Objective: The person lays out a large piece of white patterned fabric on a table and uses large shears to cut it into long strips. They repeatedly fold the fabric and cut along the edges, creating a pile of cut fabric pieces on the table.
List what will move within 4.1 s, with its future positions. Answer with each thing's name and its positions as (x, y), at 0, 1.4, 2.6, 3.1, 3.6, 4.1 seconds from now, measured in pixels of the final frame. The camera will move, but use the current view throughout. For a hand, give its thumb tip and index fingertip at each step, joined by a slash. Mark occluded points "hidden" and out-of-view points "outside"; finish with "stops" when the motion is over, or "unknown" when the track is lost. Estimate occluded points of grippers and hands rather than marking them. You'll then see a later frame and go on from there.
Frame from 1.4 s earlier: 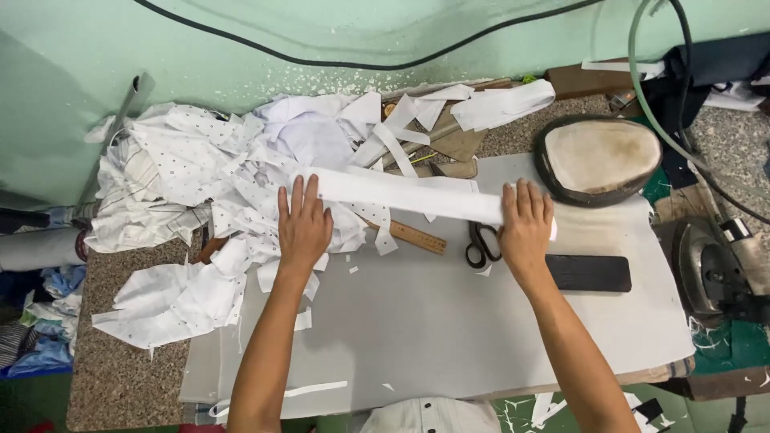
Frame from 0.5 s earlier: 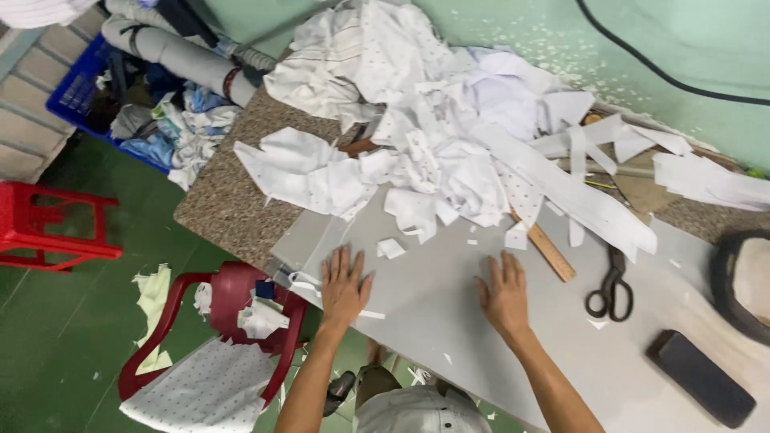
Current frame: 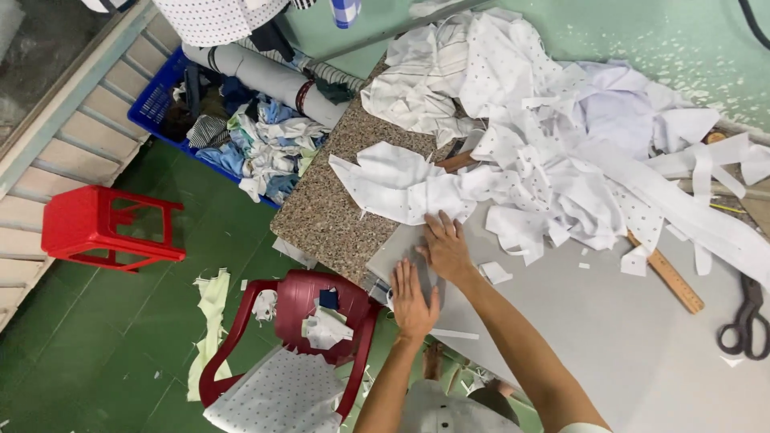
large white patterned fabric piece: (397, 184) (646, 361) outside (677, 385) (660, 375) outside
left hand: (436, 285)/(414, 264) (672, 422)/(663, 408) (535, 327)/(532, 323) (561, 325)/(551, 291) (595, 395)/(583, 347) (616, 224)/(631, 228)
right hand: (416, 248)/(423, 227) outside/(700, 427) outside outside/(733, 430) (724, 426)/(722, 424) outside

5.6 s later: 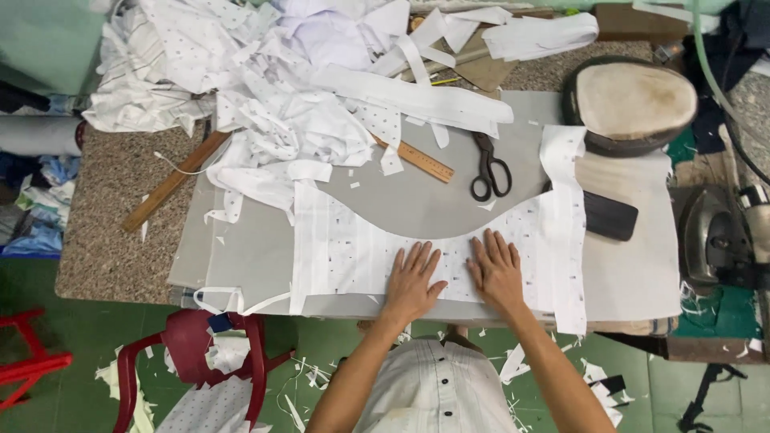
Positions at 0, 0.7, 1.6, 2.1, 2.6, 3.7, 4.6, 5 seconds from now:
small white fabric scrap: (253, 183) (233, 177) (80, 148) (191, 183) (211, 194) (225, 224) stops
crumpled white dotted fabric scrap: (325, 132) (325, 132) (325, 132) (316, 134) (337, 108) (316, 212) (337, 199) (235, 154)
left hand: (448, 281)/(439, 251) (279, 214)/(266, 189) (47, 150)/(71, 144) (234, 226)/(240, 218) (244, 229)/(240, 224) (299, 218)/(294, 176) (303, 202)/(299, 173) (172, 164)/(153, 150)
right hand: (469, 260)/(473, 237) (472, 255)/(481, 236) (309, 205)/(307, 196) (282, 163)/(279, 156) (359, 98)/(362, 103) (296, 194)/(290, 190) (355, 179)/(355, 173) (372, 175)/(382, 162)

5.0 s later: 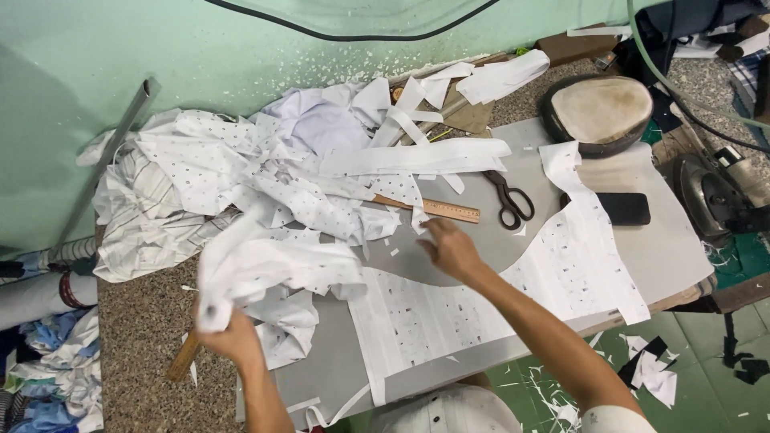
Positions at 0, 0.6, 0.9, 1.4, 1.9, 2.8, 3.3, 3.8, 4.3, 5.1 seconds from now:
large black shears: (508, 197) (508, 197) (508, 197) (508, 197) (508, 197) (508, 197) (508, 197) (499, 185) (562, 219) (632, 387)
white collar-shaped strip: (421, 159) (434, 149) (624, 81) (611, 240) (627, 264) (515, 323) (491, 320) (504, 322) stops
white collar-shaped strip: hidden hidden hidden (461, 267) (358, 245) (338, 238) stops
crumpled white dotted fabric scrap: (271, 262) (302, 283) stops
left hand: (226, 296)/(206, 289) (378, 358)/(366, 346) (488, 317)/(480, 303) (478, 269)/(465, 263) (452, 293)/(418, 276) (405, 336)/(403, 336) (387, 340)/(367, 342) (453, 407)/(435, 405) (491, 372)/(468, 359) (512, 349)/(482, 322)
right hand: (417, 240)/(420, 226) (484, 159)/(494, 131) (599, 150)/(593, 153) (578, 247)/(576, 243) (598, 278)/(599, 283) (583, 313)/(568, 291) (557, 286)/(553, 263) (511, 217)/(501, 184) (570, 246)/(560, 239) (633, 431)/(618, 419)

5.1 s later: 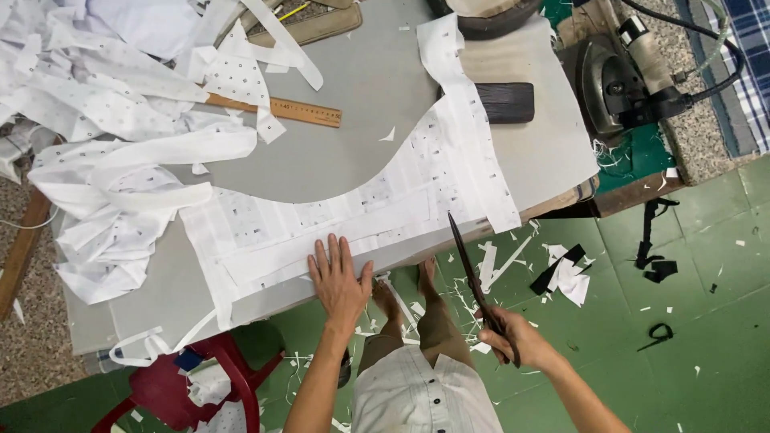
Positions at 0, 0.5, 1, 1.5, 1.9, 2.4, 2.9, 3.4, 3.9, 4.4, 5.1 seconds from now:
large white patterned fabric piece: (355, 214) (355, 214) (355, 214) (355, 214) (355, 214) (355, 214) (355, 214) (355, 214) (355, 214) (355, 214) (372, 204)
large black shears: (478, 292) (459, 300) (456, 301) (473, 298) (472, 276) (476, 282) (468, 255) (469, 260) (468, 244) (526, 211) (517, 193)
left hand: (371, 263)/(342, 237) (373, 261)/(342, 234) (371, 262)/(342, 235) (380, 260)/(353, 233) (378, 260)/(354, 232) (379, 258)/(356, 232) (377, 258)/(359, 233) (377, 257)/(359, 232) (378, 257)/(359, 232) (378, 254)/(345, 241) (460, 223)/(463, 218)
right hand: (477, 333)/(474, 323) (473, 335)/(468, 323) (474, 337)/(468, 330) (481, 336)/(469, 338) (478, 312)/(456, 318) (483, 322)/(462, 324) (464, 286)/(451, 301) (465, 288)/(456, 305) (463, 263)/(457, 282) (539, 232)/(534, 247) (546, 187)/(549, 202)

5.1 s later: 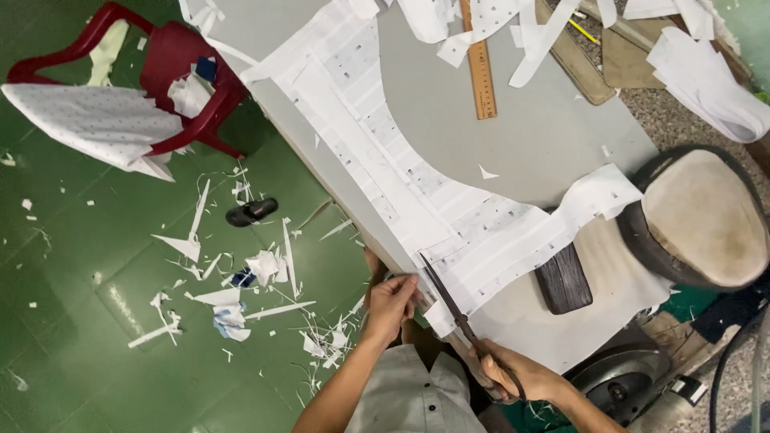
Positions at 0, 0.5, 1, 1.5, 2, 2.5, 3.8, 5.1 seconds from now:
large white patterned fabric piece: (403, 180) (407, 184) (403, 176) (406, 172) (406, 172) (411, 169) stops
large black shears: (462, 320) (451, 305) (449, 299) (426, 266) (405, 233) (389, 210) (353, 161) (309, 118)
left hand: (415, 278)/(422, 280) (415, 259)/(418, 265) (414, 261)/(419, 266) (414, 260)/(418, 274) (416, 263)/(421, 272) (417, 264)/(423, 271) (428, 287)/(434, 244) (422, 286)/(432, 246)
right hand: (481, 353)/(467, 362) (465, 341)/(455, 338) (463, 332)/(453, 338) (436, 298)/(439, 307) (418, 264)/(422, 275) (399, 234)/(404, 250) (364, 176)/(375, 201) (316, 128)/(334, 162)

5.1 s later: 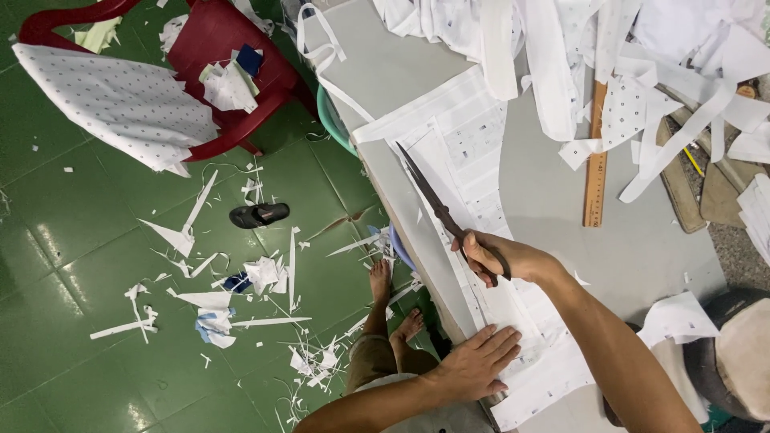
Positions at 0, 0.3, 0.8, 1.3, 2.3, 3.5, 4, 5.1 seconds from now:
large black shears: (442, 212) (445, 219) (602, 419) outside outside (581, 393) (575, 381) (544, 337)
left hand: (507, 389)/(521, 348) (509, 391)/(520, 346) (514, 393)/(524, 351) (524, 388)/(522, 348) stops
right hand: (464, 238)/(450, 256) (456, 247)/(465, 265) outside outside outside outside/(588, 421) (597, 418)/(582, 407) (560, 374)/(551, 375)

